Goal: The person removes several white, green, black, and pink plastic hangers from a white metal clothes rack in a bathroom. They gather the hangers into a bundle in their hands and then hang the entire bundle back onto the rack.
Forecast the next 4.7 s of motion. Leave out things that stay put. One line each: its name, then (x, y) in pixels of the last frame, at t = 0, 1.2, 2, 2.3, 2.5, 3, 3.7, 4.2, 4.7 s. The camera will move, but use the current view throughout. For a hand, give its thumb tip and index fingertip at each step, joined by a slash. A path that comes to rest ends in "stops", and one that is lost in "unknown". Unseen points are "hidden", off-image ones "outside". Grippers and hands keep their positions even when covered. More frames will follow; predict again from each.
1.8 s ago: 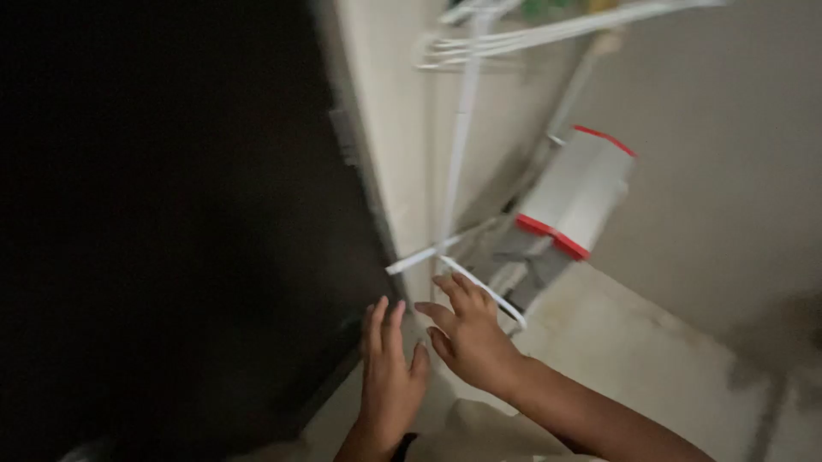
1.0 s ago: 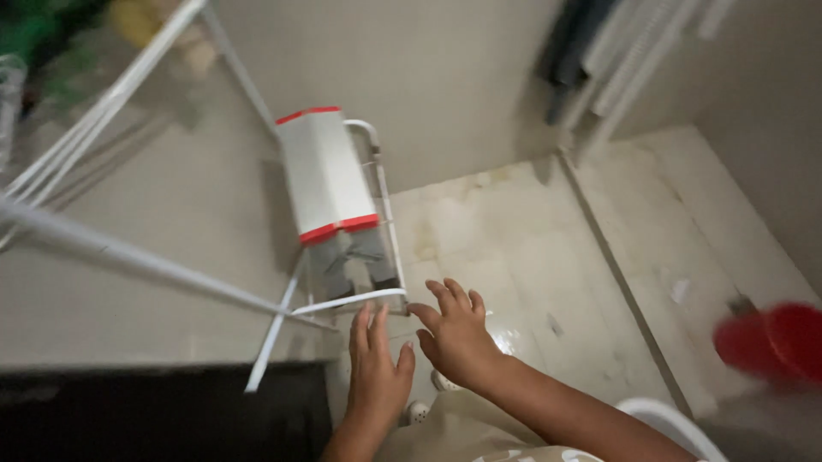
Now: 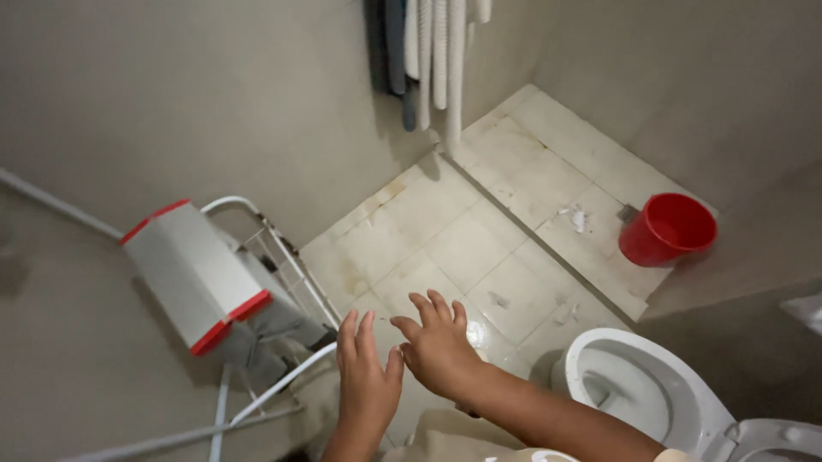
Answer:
left hand: (395, 349)/(368, 312) (523, 180)/(527, 144) (576, 144)/(587, 115) (600, 144)/(618, 115) (611, 153)/(635, 125) (616, 164)/(643, 137) (609, 169)/(630, 141) (561, 148)/(573, 117) (512, 134)/(516, 101)
right hand: (407, 352)/(397, 320) (533, 181)/(534, 156) (580, 151)/(590, 135) (602, 151)/(615, 137) (610, 162)/(624, 152) (614, 175)/(629, 164) (611, 179)/(627, 163) (564, 158)/(575, 138) (518, 144)/(520, 118)

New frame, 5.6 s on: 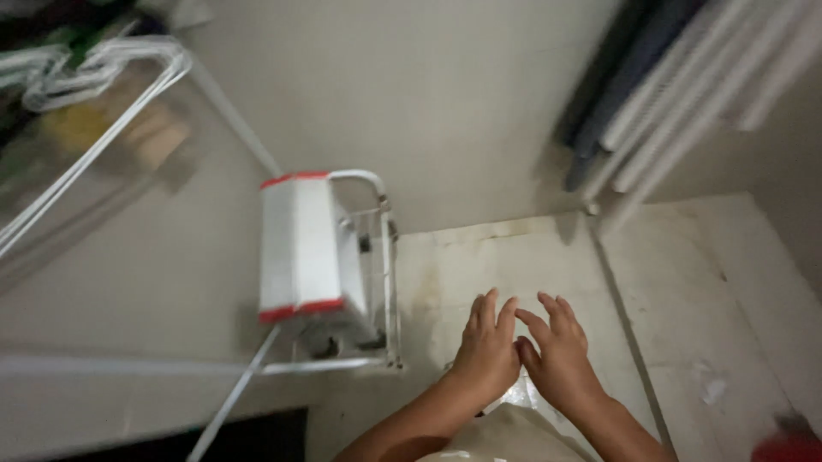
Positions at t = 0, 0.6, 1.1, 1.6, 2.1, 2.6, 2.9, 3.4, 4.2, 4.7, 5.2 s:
pair of white wire hangers: (71, 135) (71, 135) (71, 135) (71, 135) (71, 135) (55, 119) (74, 108) (47, 82) (261, 117) (370, 94) (503, 63)
left hand: (516, 346)/(513, 300) (388, 297)/(382, 264) (205, 254)/(170, 223) (109, 239)/(61, 215) (129, 254)/(83, 242) (144, 256)/(115, 247) (148, 257)/(128, 248) (149, 254)/(131, 243) (239, 182)/(235, 167) (337, 101)/(336, 71) (465, 43)/(470, 29)
right hand: (523, 345)/(519, 311) (407, 298)/(396, 270) (249, 250)/(214, 227) (170, 181)/(135, 165) (82, 96)/(38, 57) (72, 56)/(84, 54) (93, 38)/(107, 35) (93, 28)/(108, 33) (317, 81)/(310, 89) (426, 77)/(424, 77) (553, 48)/(552, 52)

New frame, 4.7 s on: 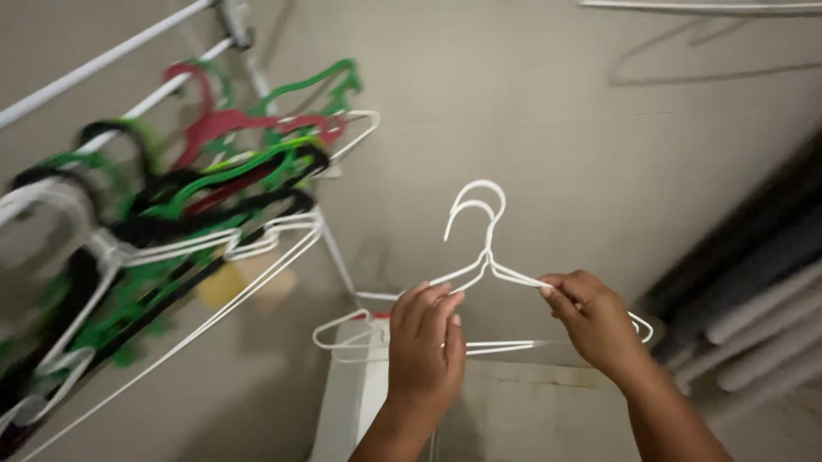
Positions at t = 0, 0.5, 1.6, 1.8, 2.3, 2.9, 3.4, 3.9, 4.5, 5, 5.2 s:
pair of white wire hangers: (485, 308) (660, 291) outside outside outside outside outside outside outside hidden hidden
left hand: (454, 320)/(460, 295) (596, 270)/(601, 253) outside outside outside (802, 75)/(797, 32) outside (803, 185)/(796, 130) outside/(805, 272) (742, 292)/(717, 262) (630, 310)/(593, 287)
right hand: (544, 290)/(540, 283) (700, 289)/(694, 286) outside outside outside outside outside (791, 213)/(794, 172) outside (733, 297)/(720, 279) (639, 309)/(622, 290)

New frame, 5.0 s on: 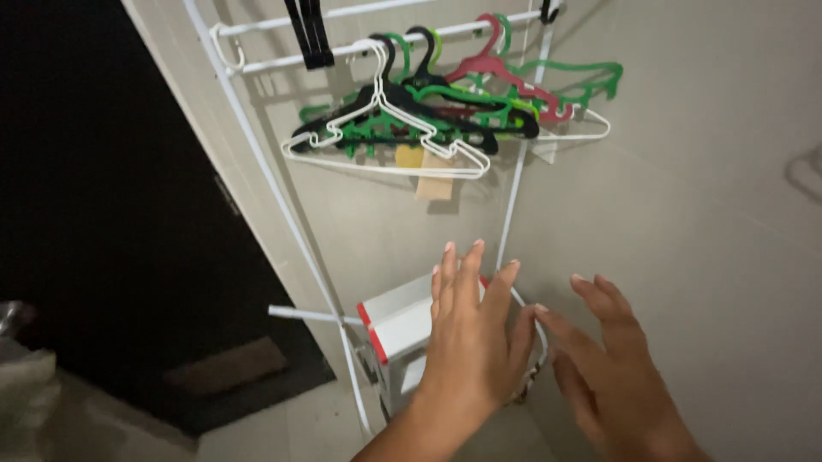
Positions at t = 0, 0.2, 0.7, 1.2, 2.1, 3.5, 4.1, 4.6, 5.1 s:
pair of white wire hangers: (383, 139) (383, 139) (383, 139) (383, 139) (364, 145) (375, 144) (375, 138) (384, 189) (385, 203)
black plastic hanger: (394, 119) (394, 119) (394, 119) (394, 119) (394, 119) (394, 119) (388, 106) (392, 153) (390, 173)
left hand: (527, 315)/(511, 264) (470, 274)/(453, 230) (411, 216)/(388, 177) (386, 184)/(362, 148) (398, 136)/(397, 127) (411, 120)/(415, 110) (406, 111)/(417, 112) (420, 164)/(423, 166) (433, 181)/(421, 180)
right hand: (565, 361)/(542, 313) (504, 309)/(487, 269) (436, 225)/(430, 186) (418, 156)/(426, 117) (406, 170)/(408, 157) (451, 138)/(462, 108) (456, 132)/(457, 135) (459, 178)/(462, 174) (452, 201)/(449, 203)

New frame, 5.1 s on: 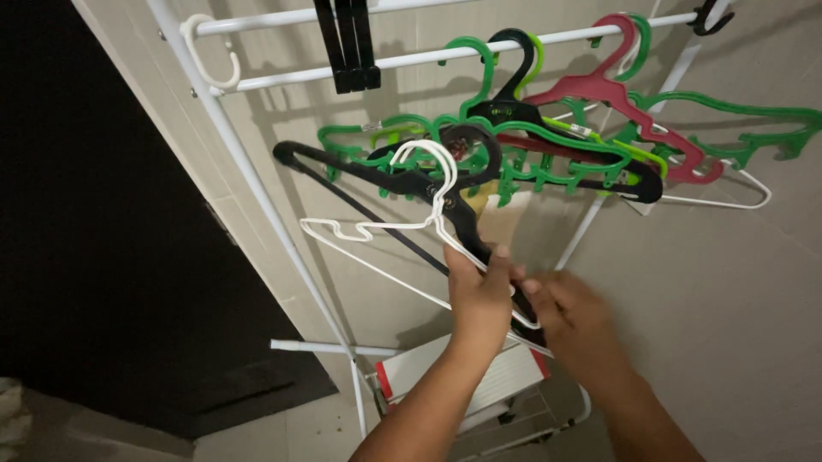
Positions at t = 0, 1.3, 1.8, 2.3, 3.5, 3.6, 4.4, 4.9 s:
pair of white wire hangers: (426, 263) (426, 290) (429, 296) (433, 296) (502, 298) (514, 301) (667, 378) outside
black plastic hanger: (437, 225) (421, 248) (424, 253) (429, 255) (511, 265) (525, 266) (715, 350) outside
green hanger with clothespins: (475, 148) (450, 150) (464, 132) (438, 236) (481, 260) (493, 264) (592, 309) (790, 400)
left hand: (503, 252)/(484, 242) (478, 255)/(464, 249) (484, 263)/(471, 256) (488, 262)/(474, 257) (583, 296)/(568, 284) (599, 302)/(589, 294) (759, 408)/(738, 382) outside
right hand: (531, 287)/(524, 285) (558, 186)/(567, 172) (586, 181)/(590, 168) (567, 265)/(566, 249) (621, 338)/(613, 319) (637, 345)/(629, 325) outside/(799, 437) outside

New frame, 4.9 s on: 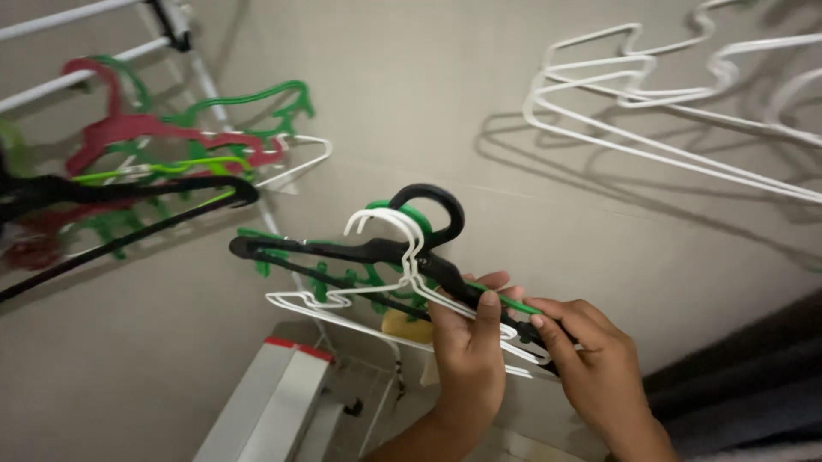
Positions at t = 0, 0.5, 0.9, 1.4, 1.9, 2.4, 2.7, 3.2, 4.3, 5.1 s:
pair of white wire hangers: (414, 318) (542, 312) (642, 269) (706, 235) (735, 220) (743, 231) (693, 237) (684, 241) (665, 228) (709, 205)
black plastic hanger: (411, 280) (541, 269) (642, 207) (715, 170) (742, 150) (753, 158) (702, 188) (694, 185) (667, 153) (729, 118)
green hanger with clothespins: (401, 276) (545, 259) (693, 143) (819, 85) outside (813, 110) (730, 145) (715, 173) (666, 177) (705, 147)
left hand: (488, 296)/(474, 278) (665, 299)/(648, 284) (792, 256)/(757, 236) outside outside outside outside/(819, 189) outside/(806, 205) outside/(775, 173) outside
right hand: (537, 321)/(530, 299) (747, 331)/(745, 310) outside outside outside outside outside outside outside outside

